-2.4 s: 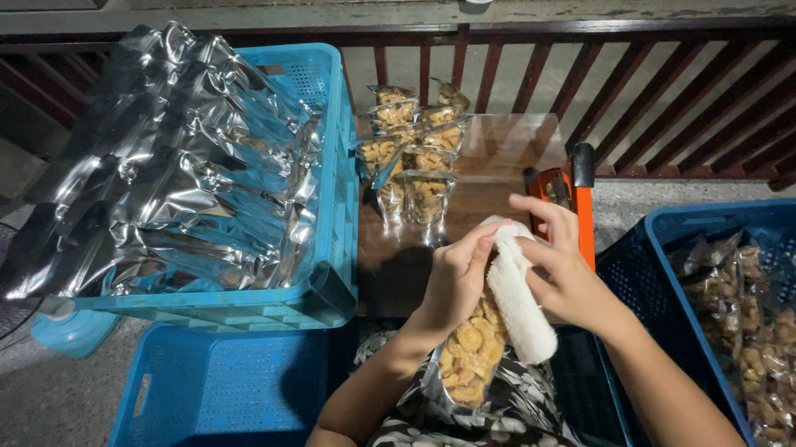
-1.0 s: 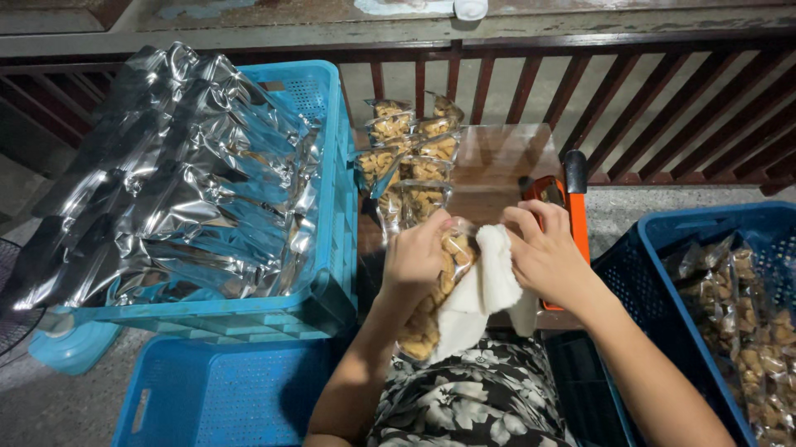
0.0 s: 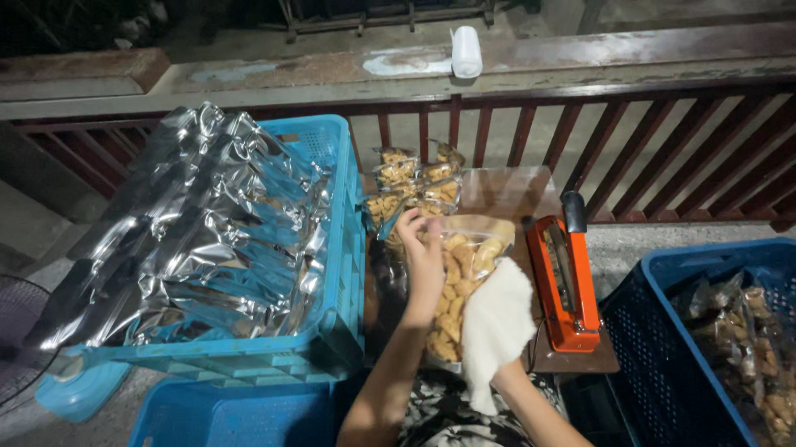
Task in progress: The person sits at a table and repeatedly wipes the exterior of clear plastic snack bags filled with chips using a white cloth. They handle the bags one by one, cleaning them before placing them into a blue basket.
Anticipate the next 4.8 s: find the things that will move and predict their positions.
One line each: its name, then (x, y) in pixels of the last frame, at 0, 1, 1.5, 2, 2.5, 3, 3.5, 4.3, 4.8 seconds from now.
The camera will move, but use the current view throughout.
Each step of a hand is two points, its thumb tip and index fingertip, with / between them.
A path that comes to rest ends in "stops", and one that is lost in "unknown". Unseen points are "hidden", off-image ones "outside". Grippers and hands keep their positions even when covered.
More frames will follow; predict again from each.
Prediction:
white cloth: (496, 323) (469, 308) (484, 318) (525, 329) (511, 328) (494, 280) (477, 310) (359, 278) (328, 281)
clear and silver snack bag: (463, 286) (429, 239) (432, 242) (460, 274) (502, 273) (472, 240) (466, 232) stops
left hand: (438, 224)/(425, 214) (438, 278)/(452, 256) (432, 277)/(439, 265) (477, 264)/(453, 236) (507, 291)/(489, 256) (426, 280)/(421, 264) (457, 287)/(447, 265) (238, 219)/(238, 216) (205, 254)/(183, 268)
right hand: (469, 288)/(473, 285) (425, 285)/(428, 271) (442, 317)/(451, 289) (511, 317)/(528, 276) (505, 282)/(509, 255) (474, 250)/(478, 215) (478, 273)/(472, 274) (392, 217)/(357, 224) (339, 252)/(313, 249)

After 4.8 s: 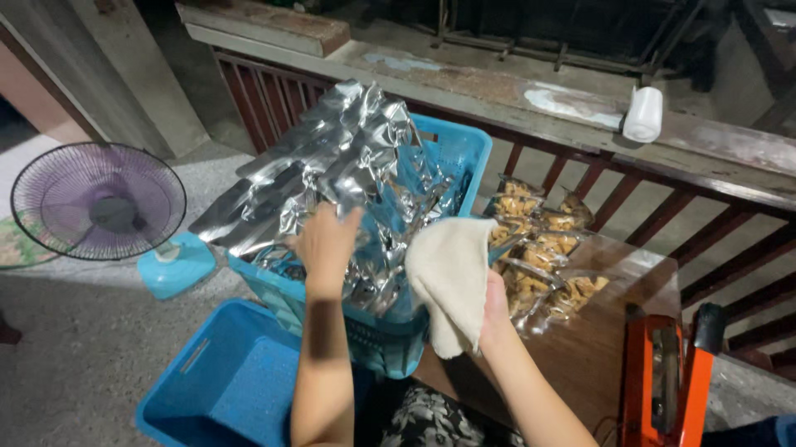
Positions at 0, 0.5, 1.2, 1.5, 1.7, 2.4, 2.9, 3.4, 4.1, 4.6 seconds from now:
white cloth: (450, 279) (514, 276) outside (661, 413) (623, 415) (646, 432) (637, 383) (644, 382) (642, 415) (621, 408)
clear and silver snack bag: hidden (469, 243) (555, 418) (569, 444) outside outside outside (581, 443) (568, 408) (555, 417)
left hand: (360, 210)/(336, 215) (511, 265)/(507, 253) (591, 344)/(586, 349) (599, 360)/(602, 361) (602, 375)/(603, 363) (603, 368)/(619, 374) (602, 361)/(621, 360) (598, 349)/(616, 353) (604, 352)/(601, 347) (592, 342)/(593, 343)
right hand: (472, 258)/(448, 244) (503, 289)/(506, 260) (628, 396)/(633, 378) (681, 409)/(684, 392) (606, 429)/(638, 389) (625, 415)/(604, 385) (628, 416)/(626, 374) (648, 414)/(648, 377) (619, 398)/(594, 362) (603, 374)/(597, 344)

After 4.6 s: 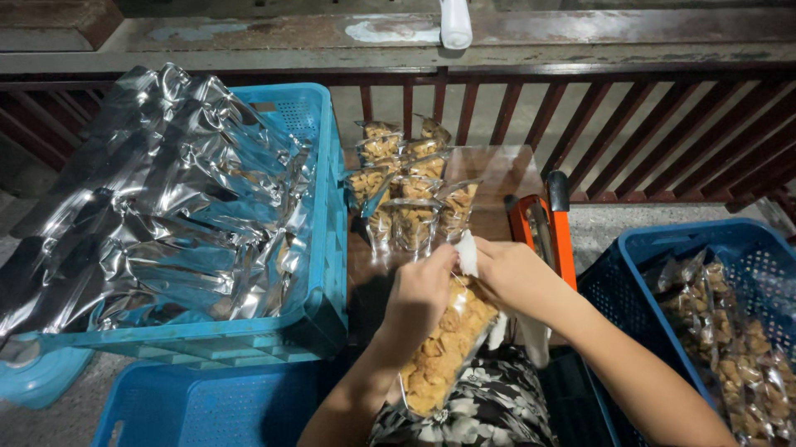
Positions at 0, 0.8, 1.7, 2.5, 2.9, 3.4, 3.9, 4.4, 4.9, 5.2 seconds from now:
white cloth: (498, 304) (475, 282) (489, 258) (467, 272) (473, 255) (459, 245) (451, 278) (503, 314) (487, 323) (510, 250)
clear and silver snack bag: (445, 341) (441, 344) (453, 319) (458, 231) (450, 231) (415, 214) (407, 215) (451, 229) (484, 236) (462, 261)
left hand: (454, 261)/(455, 262) (451, 261)/(453, 250) (441, 227)/(443, 232) (452, 212)/(441, 183) (437, 245)/(444, 216) (418, 269)/(431, 241) (417, 264)/(408, 244) (413, 224)/(435, 213) (429, 232)/(469, 215) (460, 263)/(485, 234)
right hand: (477, 283)/(464, 259) (525, 257)/(467, 261) (500, 253)/(494, 241) (460, 315)/(477, 258) (449, 271)/(451, 231) (434, 265)/(446, 213) (440, 278)/(470, 224) (504, 289)/(512, 268) (464, 336)/(472, 292) (474, 262)/(507, 208)

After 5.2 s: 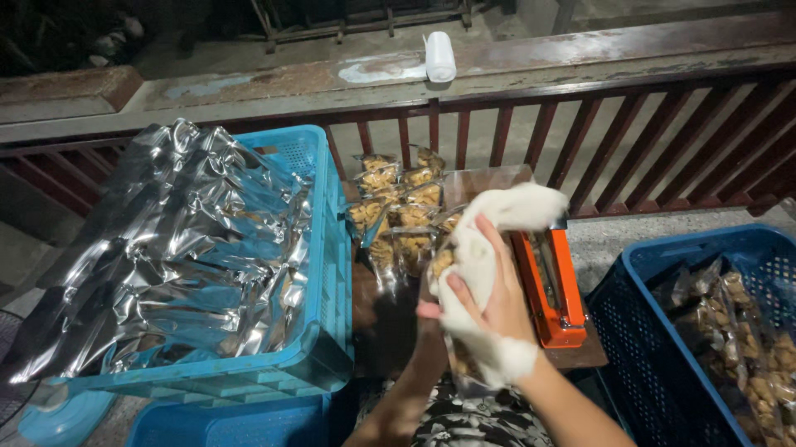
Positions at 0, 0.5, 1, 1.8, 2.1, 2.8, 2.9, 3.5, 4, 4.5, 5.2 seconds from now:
white cloth: (485, 267) (487, 317) (504, 351) (492, 317) (480, 306) (506, 324) (506, 324) (485, 281) (471, 264) (463, 281) (418, 341)
clear and silver snack bag: (450, 221) (450, 221) (450, 221) (450, 221) (452, 203) (485, 193) (486, 184) (457, 167) stops
clear and silver snack bag: (443, 279) (457, 275) (485, 270) (482, 261) (469, 247) (511, 271) (514, 271) (481, 220) (461, 193) (452, 199) (452, 199)
left hand: (439, 282)/(466, 252) (454, 289)/(450, 252) (461, 270)/(467, 250) (465, 259)/(463, 239) (438, 217)/(441, 204) (482, 164)/(482, 164) (479, 162)/(479, 164) (440, 220)/(443, 218) (401, 299)/(402, 286) (458, 276)/(447, 265) (401, 295)/(424, 251)
right hand: (451, 280)/(479, 226) (461, 290)/(498, 246) (480, 336)/(512, 294) (474, 276)/(490, 251) (469, 260)/(489, 247) (507, 284)/(527, 272) (509, 284)/(529, 272) (479, 231)/(498, 214) (456, 216)/(473, 214) (484, 288)/(475, 272) (422, 269)/(400, 273)

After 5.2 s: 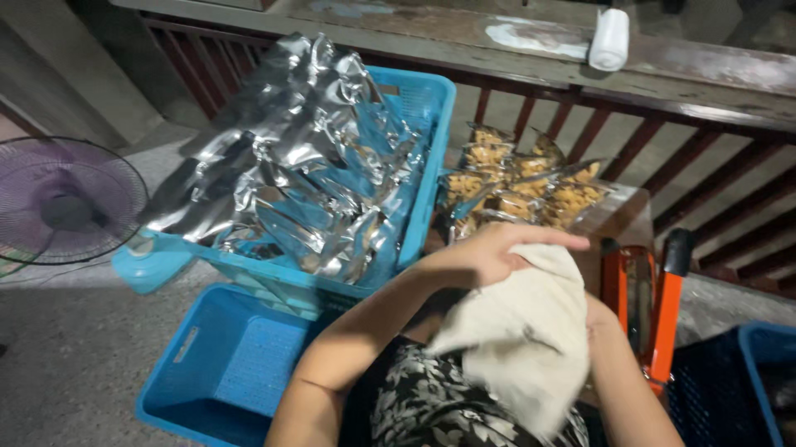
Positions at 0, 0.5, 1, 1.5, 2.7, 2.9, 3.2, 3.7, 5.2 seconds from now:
white cloth: (522, 333) (528, 253) (482, 282) (621, 333) (608, 330) (613, 342) (628, 340) (651, 340) (644, 346)
clear and silver snack bag: hidden hidden (368, 185) (531, 283) (531, 403) (536, 403) (534, 400) (544, 366) (574, 322)
left hand: (534, 283)/(578, 249) (364, 138)/(336, 123) (372, 143)/(375, 153) (607, 296)/(594, 282) (577, 303)/(581, 304) (580, 300)/(593, 300) (587, 296)/(607, 308) (578, 285)/(576, 286) (571, 238)/(583, 249)
right hand: (540, 263)/(513, 258) (511, 243)/(488, 227) (464, 265)/(449, 246) (607, 306)/(599, 289) (581, 343)/(604, 292) (592, 342)/(604, 300) (590, 356)/(611, 309) (621, 337)/(619, 307) (612, 324)/(613, 304)

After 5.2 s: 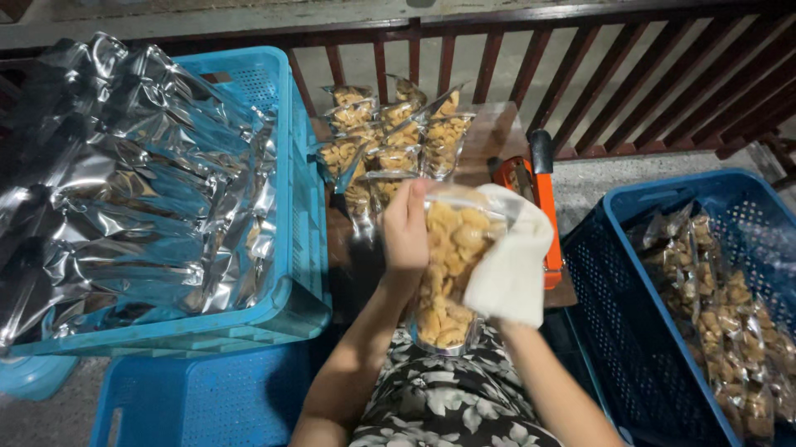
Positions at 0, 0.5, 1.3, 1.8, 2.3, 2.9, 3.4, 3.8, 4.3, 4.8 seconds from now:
white cloth: (512, 261) (474, 279) (466, 264) (493, 287) (497, 259) (515, 251) (467, 214) (468, 238) (434, 275) (437, 281)
clear and silver snack bag: (453, 264) (443, 209) (407, 181) (432, 208) (472, 215) (468, 214) (464, 163) (467, 164) (469, 164) (468, 180)
left hand: (415, 190)/(433, 195) (453, 224)/(425, 185) (398, 210)/(406, 204) (399, 191)/(405, 179) (469, 231)/(463, 211) (466, 196)/(465, 189) (450, 172)/(451, 168) (457, 202)/(451, 195) (402, 272)/(400, 256) (468, 206)/(449, 183)
right hand: (481, 253)/(479, 234) (445, 292)/(446, 265) (433, 257)/(433, 239) (465, 278)/(470, 253) (457, 255)/(460, 226) (504, 224)/(511, 208) (457, 180)/(457, 175) (467, 215)/(461, 206) (468, 165)/(467, 183) (463, 225)/(469, 219)

